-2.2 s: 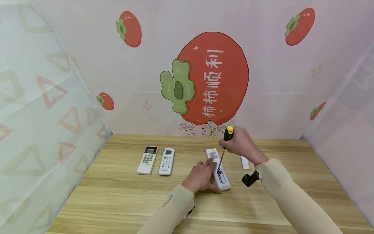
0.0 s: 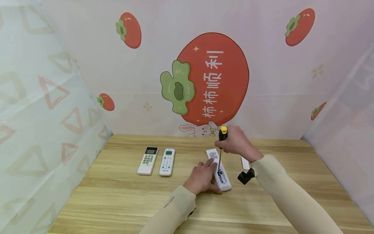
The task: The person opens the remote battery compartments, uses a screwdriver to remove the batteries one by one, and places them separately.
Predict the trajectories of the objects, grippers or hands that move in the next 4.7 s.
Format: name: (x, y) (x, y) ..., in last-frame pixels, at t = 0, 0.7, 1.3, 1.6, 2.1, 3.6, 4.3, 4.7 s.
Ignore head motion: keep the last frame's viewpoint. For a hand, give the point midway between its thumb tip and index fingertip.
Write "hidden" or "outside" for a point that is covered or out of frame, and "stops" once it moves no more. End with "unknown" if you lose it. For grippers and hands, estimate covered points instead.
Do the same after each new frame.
black and yellow screwdriver: (221, 146) (224, 147) (225, 146) (227, 146) (228, 146) (255, 146) (264, 147) (268, 148)
small dark blue battery: (220, 177) (220, 177) (200, 179) (190, 180) (173, 183) stops
right hand: (216, 143) (219, 144) (220, 142) (222, 142) (225, 141) (251, 143) (260, 142) (263, 143)

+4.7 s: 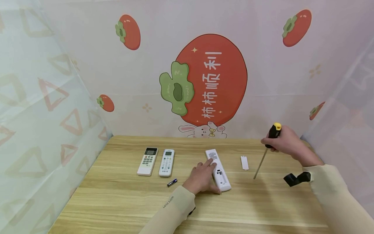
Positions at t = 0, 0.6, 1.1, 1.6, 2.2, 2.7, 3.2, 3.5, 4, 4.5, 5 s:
black and yellow screwdriver: (267, 148) (274, 152) (276, 157) (277, 160) (275, 161) (273, 164) (272, 165) (271, 167) (269, 169) (268, 170) (267, 171)
right hand: (262, 143) (268, 146) (271, 150) (272, 153) (269, 154) (267, 155) (266, 156) (265, 157) (263, 159) (262, 161) (261, 162)

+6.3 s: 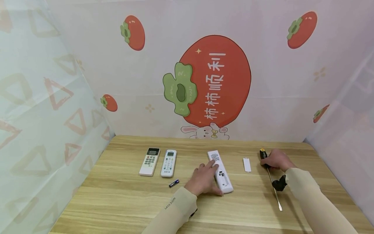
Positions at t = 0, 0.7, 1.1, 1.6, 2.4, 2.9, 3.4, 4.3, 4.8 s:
long white remote: (220, 172) (220, 172) (220, 172) (220, 172) (220, 172) (220, 172) (220, 172) (228, 164) (230, 161)
left hand: (218, 180) (218, 181) (218, 180) (218, 181) (212, 176) (203, 172) (194, 171) (189, 174) (188, 176)
right hand: (263, 165) (262, 166) (263, 166) (264, 164) (243, 167) (227, 172) (219, 179) (226, 170) (229, 167)

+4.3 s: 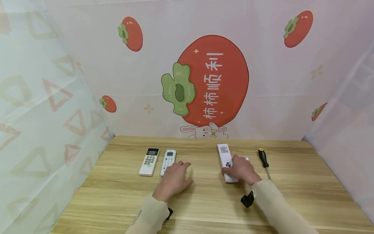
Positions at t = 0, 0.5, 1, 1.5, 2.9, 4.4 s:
left hand: (189, 173) (188, 175) (188, 175) (183, 170) (168, 164) (166, 156)
right hand: (226, 169) (228, 166) (227, 167) (231, 169) (228, 181) (228, 181)

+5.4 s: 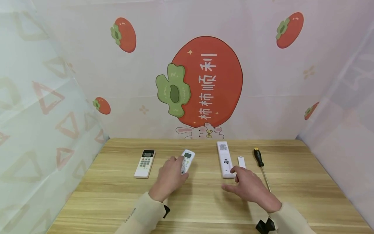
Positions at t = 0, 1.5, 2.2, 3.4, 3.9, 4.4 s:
rounded white remote with gray screen: (184, 164) (210, 192) (209, 195) (208, 195) (207, 194) (209, 192)
left hand: (183, 167) (205, 195) (205, 199) (197, 181) (195, 176) (194, 173)
right hand: (224, 181) (224, 187) (222, 192) (215, 197) (214, 200) (217, 198)

